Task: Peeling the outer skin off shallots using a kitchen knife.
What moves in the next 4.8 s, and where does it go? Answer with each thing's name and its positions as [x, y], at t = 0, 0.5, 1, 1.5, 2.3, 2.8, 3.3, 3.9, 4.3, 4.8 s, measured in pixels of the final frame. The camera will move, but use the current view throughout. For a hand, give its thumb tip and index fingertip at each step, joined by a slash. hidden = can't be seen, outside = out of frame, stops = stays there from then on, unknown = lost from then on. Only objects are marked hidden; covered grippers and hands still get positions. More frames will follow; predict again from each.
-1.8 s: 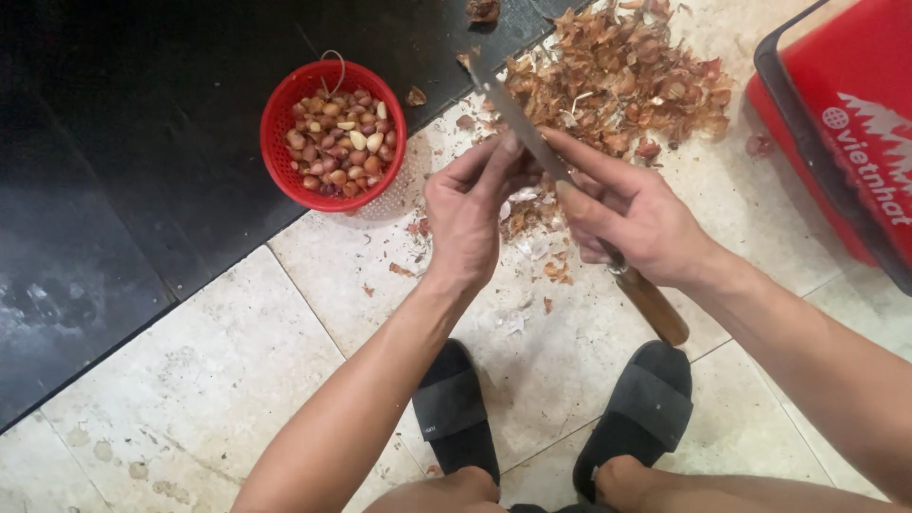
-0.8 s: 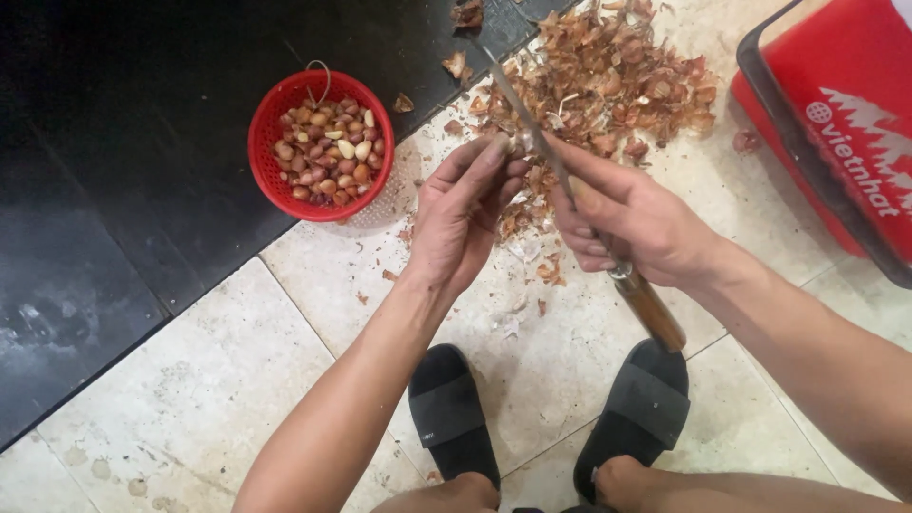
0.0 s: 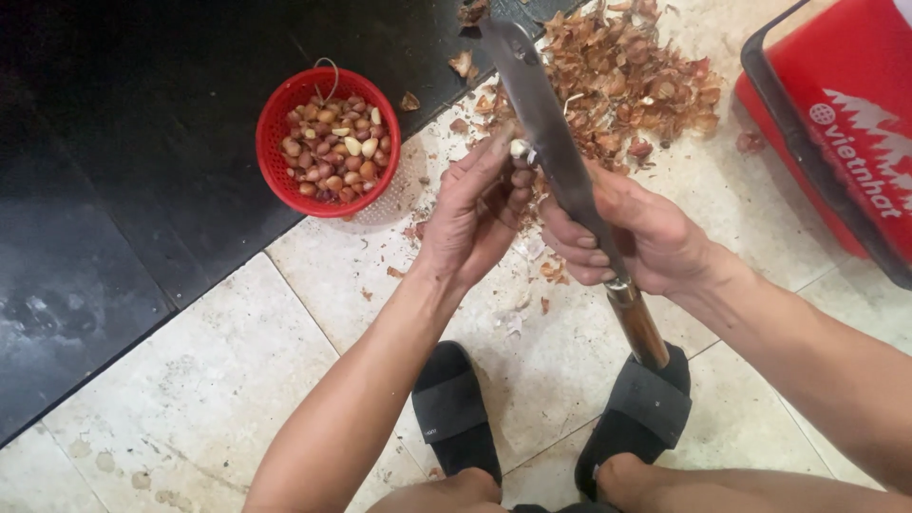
kitchen knife with wooden handle: [581, 197] [587, 188] [585, 199] [562, 202] [574, 194] [632, 196] [640, 215] [578, 220] [578, 218] [592, 217]
small pale garlic clove: [519, 150] [518, 150] [515, 151] [514, 154] [512, 158] [426, 140] hidden hidden hidden hidden
small pale garlic clove: hidden hidden hidden hidden hidden hidden hidden [495, 160] [504, 158] [517, 156]
left hand: [497, 147]/[519, 128] [513, 161]/[519, 128] [491, 157]/[504, 135] [489, 154]/[499, 138] [487, 159]/[499, 144] [418, 139]/[414, 116] [520, 316]/[518, 303] [498, 168]/[505, 143] [501, 176]/[511, 155] [522, 189]/[526, 169]
right hand: [609, 192]/[544, 182] [614, 184]/[556, 177] [580, 205]/[551, 124] [544, 228]/[533, 134] [569, 210]/[543, 139] [613, 149]/[580, 121] [595, 175]/[602, 139] [557, 223]/[539, 143] [550, 234]/[542, 145] [568, 236]/[565, 145]

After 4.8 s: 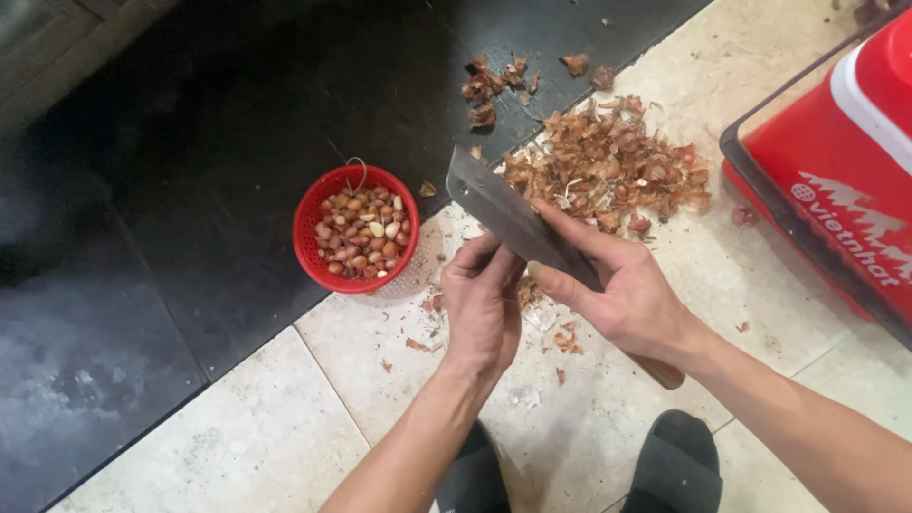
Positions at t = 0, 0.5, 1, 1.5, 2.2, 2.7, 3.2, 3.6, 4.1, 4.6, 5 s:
kitchen knife with wooden handle: [563, 264] [574, 274] [573, 280] [551, 266] [560, 264] [583, 243] [612, 274] [572, 274] [645, 265] [627, 250] [667, 252]
small pale garlic clove: [502, 217] [512, 214] [506, 215] [507, 215] [507, 215] [492, 221] [466, 202] hidden hidden hidden hidden
left hand: [506, 244]/[510, 228] [487, 223]/[502, 204] [486, 225]/[491, 208] [485, 221]/[494, 210] [486, 217]/[506, 198] [487, 234]/[505, 199] [452, 215]/[476, 224] [457, 220]/[478, 240] [525, 240]/[527, 245] [539, 227]/[542, 226] [469, 199]/[476, 214]
right hand: [542, 279]/[538, 207] [575, 254]/[526, 215] [560, 259]/[517, 207] [546, 275]/[519, 212] [570, 253]/[519, 224] [599, 230]/[547, 218] [580, 233]/[557, 202] [540, 240]/[520, 194] [608, 212]/[607, 190] [602, 214]/[599, 196] [634, 222]/[652, 191]

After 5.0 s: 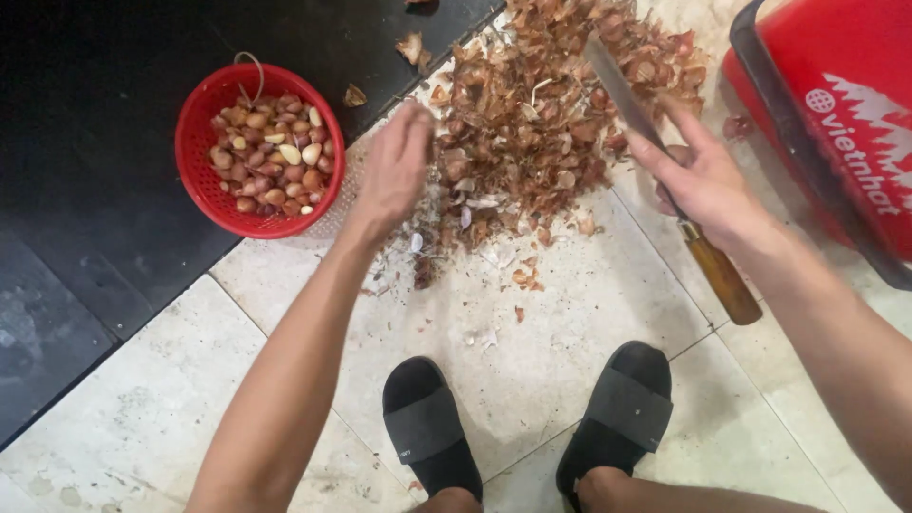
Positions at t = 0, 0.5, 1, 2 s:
kitchen knife with wooden handle: [670, 182] [688, 192] hidden hidden
red plastic basket of peeled shallots: [259, 151] [259, 151] [232, 163] [161, 43]
left hand: [423, 116]/[435, 134] [277, 149]/[259, 135] [220, 230]/[218, 210] [380, 132]/[382, 130]
right hand: [635, 147]/[659, 97] [645, 194]/[659, 146] [603, 482]/[608, 482] [723, 51]/[722, 6]

